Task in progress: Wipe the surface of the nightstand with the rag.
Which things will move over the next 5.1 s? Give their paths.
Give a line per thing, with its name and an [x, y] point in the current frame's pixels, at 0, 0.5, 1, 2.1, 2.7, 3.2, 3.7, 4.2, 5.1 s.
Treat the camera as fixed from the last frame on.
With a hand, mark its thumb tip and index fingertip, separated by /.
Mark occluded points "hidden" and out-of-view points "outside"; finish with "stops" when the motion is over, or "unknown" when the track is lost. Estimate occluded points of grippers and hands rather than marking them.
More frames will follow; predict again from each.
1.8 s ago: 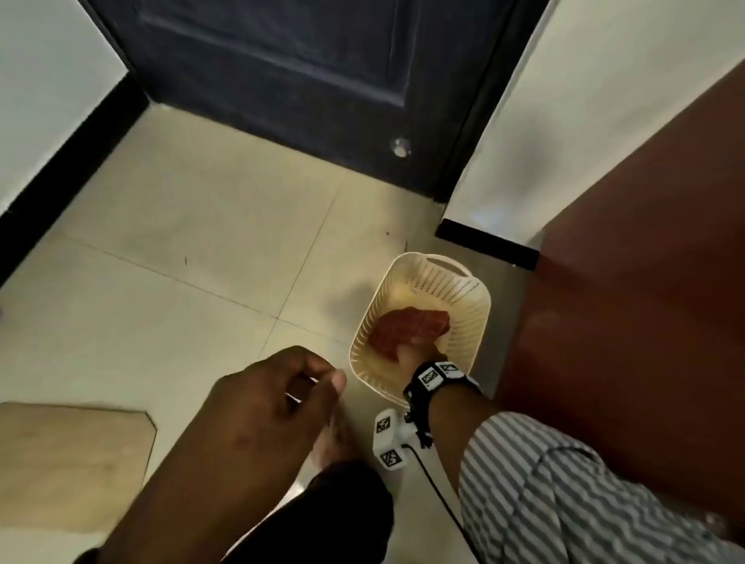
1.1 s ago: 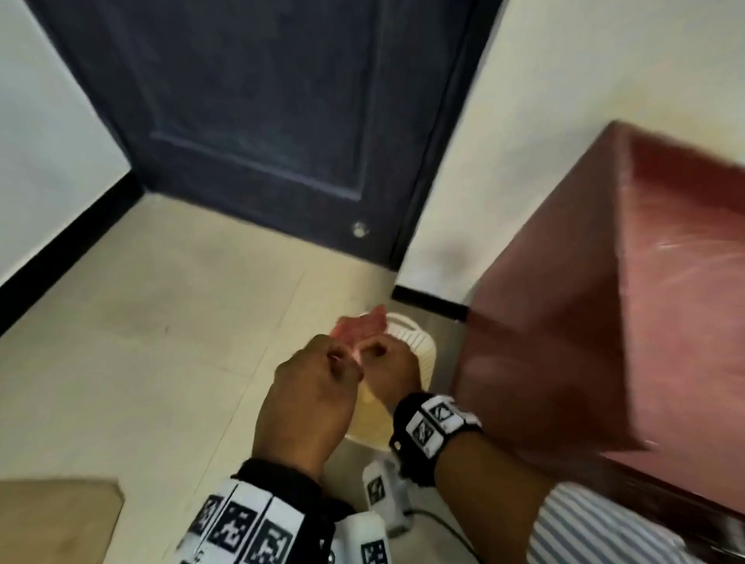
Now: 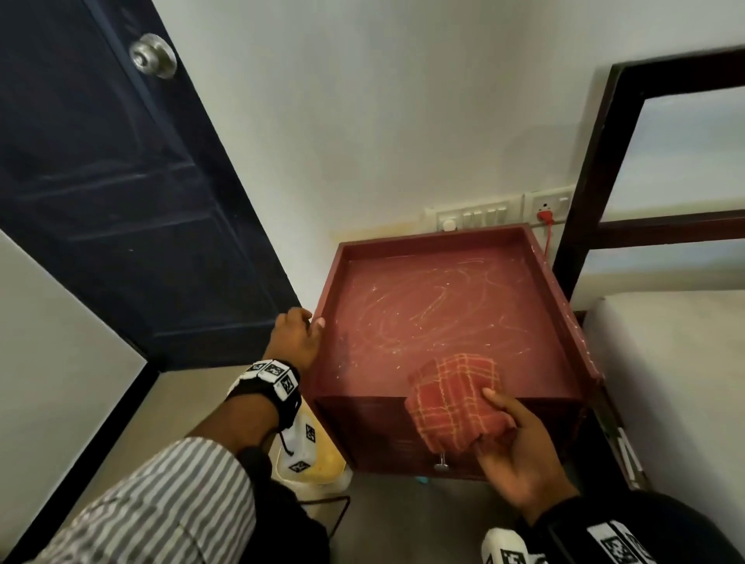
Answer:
red checked rag: [456, 402] [458, 380] [458, 360] [475, 358] [409, 382] [397, 382] [404, 374] [406, 374] [464, 356]
left hand: [323, 318]/[310, 321] [305, 302]/[304, 324] [305, 303]/[309, 328] [308, 304]/[309, 334] stops
right hand: [481, 396]/[463, 388] [450, 383]/[469, 341] [430, 385]/[445, 361] [478, 391]/[459, 348] [429, 414]/[399, 379] [419, 412]/[386, 385] [408, 399]/[392, 369] [397, 406]/[396, 369] [426, 382]/[459, 359]

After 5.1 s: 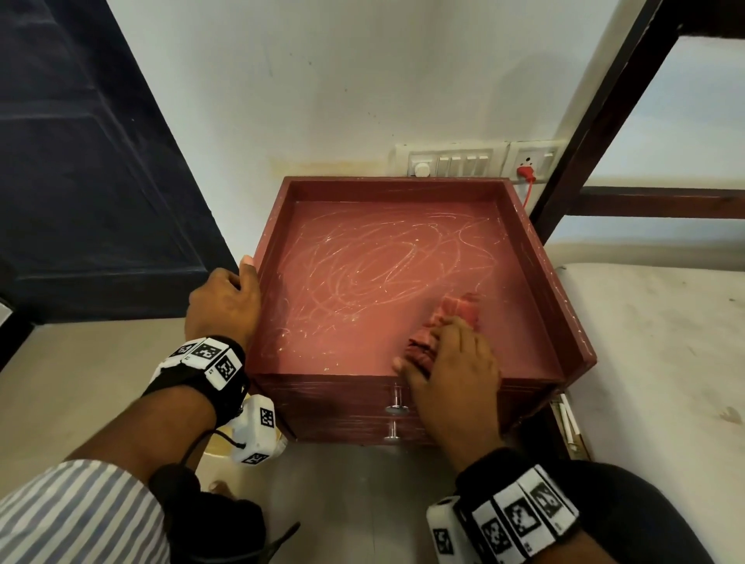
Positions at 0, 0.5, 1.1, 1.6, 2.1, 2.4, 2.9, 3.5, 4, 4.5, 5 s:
red checked rag: [442, 328] [429, 329] [410, 340] [392, 364] [438, 330] [401, 347] [342, 351] [306, 361] [426, 349] [283, 360] [360, 355]
left hand: [246, 255]/[243, 287] [244, 255]/[243, 289] [240, 256]/[242, 291] [243, 256]/[243, 291] [243, 257]/[243, 289] [242, 256]/[244, 289] [234, 256]/[242, 291] [223, 258]/[237, 291] [216, 257]/[238, 283] stops
right hand: [396, 359]/[434, 331] [400, 355]/[424, 336] [429, 370]/[399, 343] [406, 357]/[390, 338] [452, 326]/[462, 287] [410, 358]/[400, 319] [346, 367]/[343, 328] [305, 363]/[311, 346] [434, 356]/[426, 332] [278, 365]/[272, 353] [355, 369]/[346, 352]

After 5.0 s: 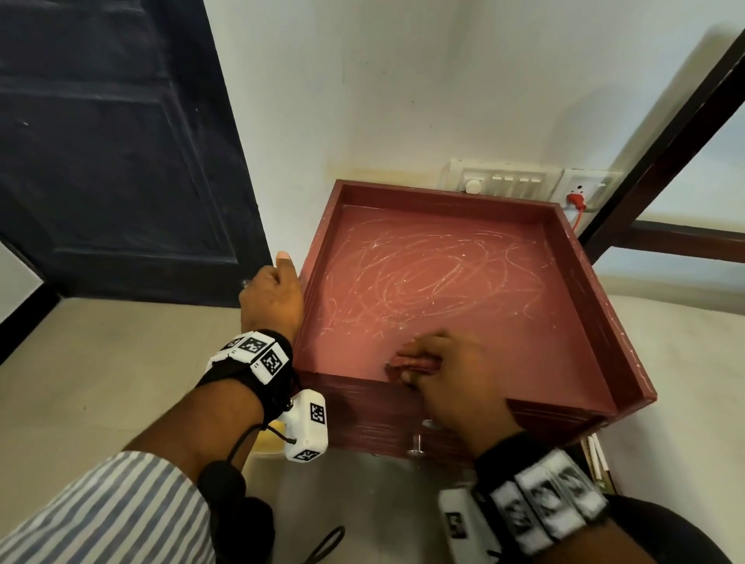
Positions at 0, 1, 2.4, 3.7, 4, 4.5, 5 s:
red checked rag: [411, 365] [469, 388] [302, 323] [316, 223] [329, 188] [323, 216] [299, 322]
left hand: [279, 249]/[292, 277] [282, 250]/[292, 279] [218, 254]/[278, 269] [270, 273]/[285, 290] [267, 264]/[290, 295] [251, 252]/[294, 296] [240, 254]/[279, 306]
right hand: [404, 379]/[397, 361] [468, 400]/[458, 378] [287, 321]/[282, 296] [320, 234]/[312, 229] [332, 192]/[329, 184] [324, 218]/[317, 214] [294, 318]/[287, 313]

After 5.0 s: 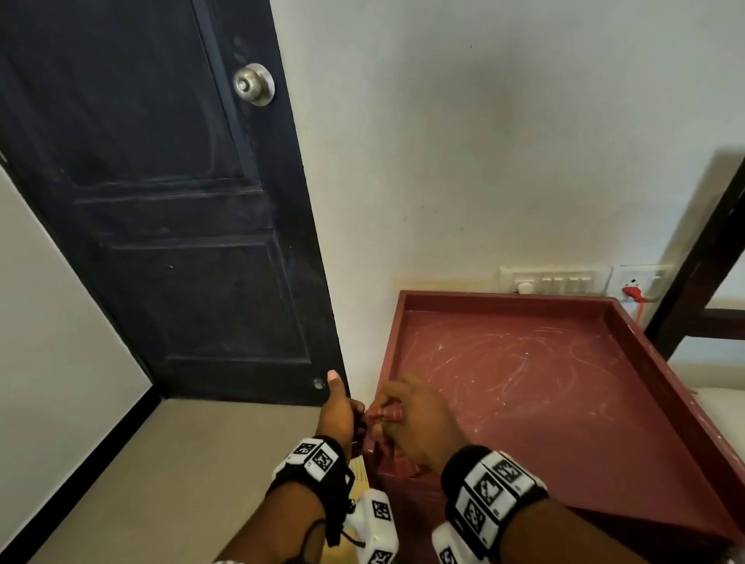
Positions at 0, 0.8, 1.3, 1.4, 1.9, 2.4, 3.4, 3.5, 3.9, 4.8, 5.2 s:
red checked rag: [384, 427] [396, 449] [392, 444] [390, 442] [400, 387] [396, 443] [396, 429] [400, 418] [404, 367] [619, 452] [394, 426]
left hand: [333, 366]/[365, 411] [346, 368]/[366, 408] [349, 368]/[367, 413] [349, 369]/[366, 414] [348, 369]/[365, 413] [349, 369]/[370, 411] [348, 370]/[370, 408] [348, 369]/[370, 405] [348, 370]/[368, 409] [362, 370]/[360, 406] [362, 368]/[361, 403]
right hand: [379, 422]/[375, 418] [390, 442]/[389, 430] [394, 450]/[387, 436] [389, 451]/[383, 434] [409, 378]/[402, 377] [399, 441]/[390, 432] [405, 415]/[396, 417] [410, 401]/[398, 403] [409, 360]/[406, 357] [639, 447]/[635, 433] [398, 435]/[409, 412]

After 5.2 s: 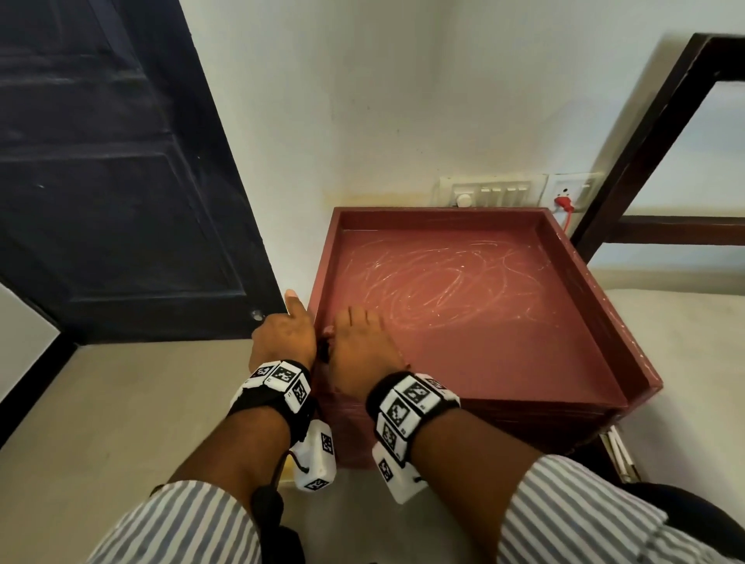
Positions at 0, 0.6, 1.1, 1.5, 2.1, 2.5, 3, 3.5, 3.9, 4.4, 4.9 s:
red checked rag: [327, 345] [479, 323] [329, 349] [484, 323] [369, 347] [330, 323] [330, 327] [327, 339] [494, 359] [556, 349] [622, 319]
left hand: [288, 288]/[292, 326] [286, 292]/[294, 330] [285, 290]/[293, 329] [284, 290]/[295, 331] [281, 289]/[297, 327] [281, 289]/[300, 327] [278, 291]/[299, 328] [281, 290]/[296, 328] [296, 296]/[295, 330] [297, 294]/[296, 330] [306, 299]/[286, 325]
right hand: [332, 354]/[343, 331] [479, 321]/[488, 308] [335, 353]/[327, 341] [478, 329]/[472, 302] [372, 356]/[369, 327] [333, 324]/[326, 310] [342, 328]/[325, 330] [330, 345]/[323, 338] [511, 373]/[487, 351] [560, 362]/[538, 329] [612, 335]/[595, 308]

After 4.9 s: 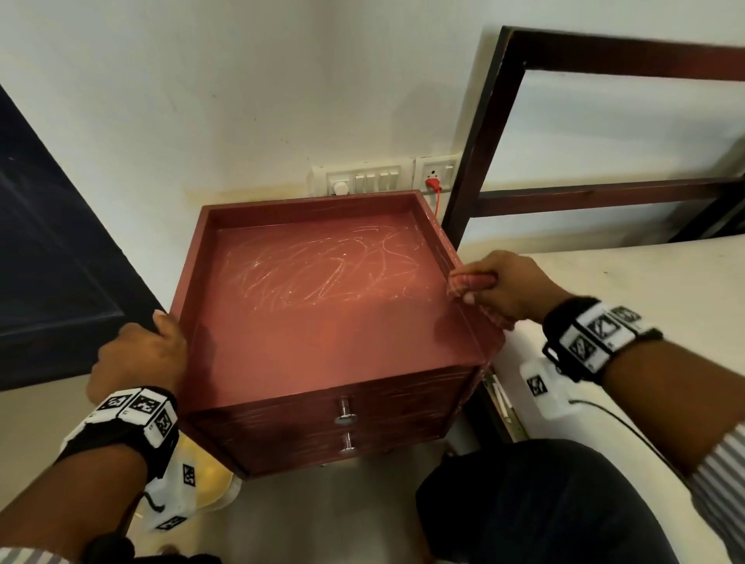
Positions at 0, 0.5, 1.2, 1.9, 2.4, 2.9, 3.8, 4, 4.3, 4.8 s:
red checked rag: [473, 286] [475, 313] [435, 272] [434, 249] [414, 198] [463, 285] [414, 312] [314, 341] [327, 355] [229, 372]
left hand: [157, 313]/[142, 345] [158, 313]/[150, 349] [156, 311]/[154, 350] [158, 311]/[161, 352] [170, 362]/[151, 365] [158, 312]/[162, 359] [154, 313]/[158, 347] [153, 313]/[158, 347] [149, 314]/[153, 350] [145, 315]/[154, 353]
right hand: [467, 302]/[452, 279] [469, 322]/[456, 301] [438, 270]/[436, 271] [444, 254]/[428, 243] [414, 206]/[406, 191] [461, 297]/[450, 284] [423, 314]/[426, 296] [329, 341]/[315, 321] [344, 356]/[316, 345] [253, 383]/[236, 343]

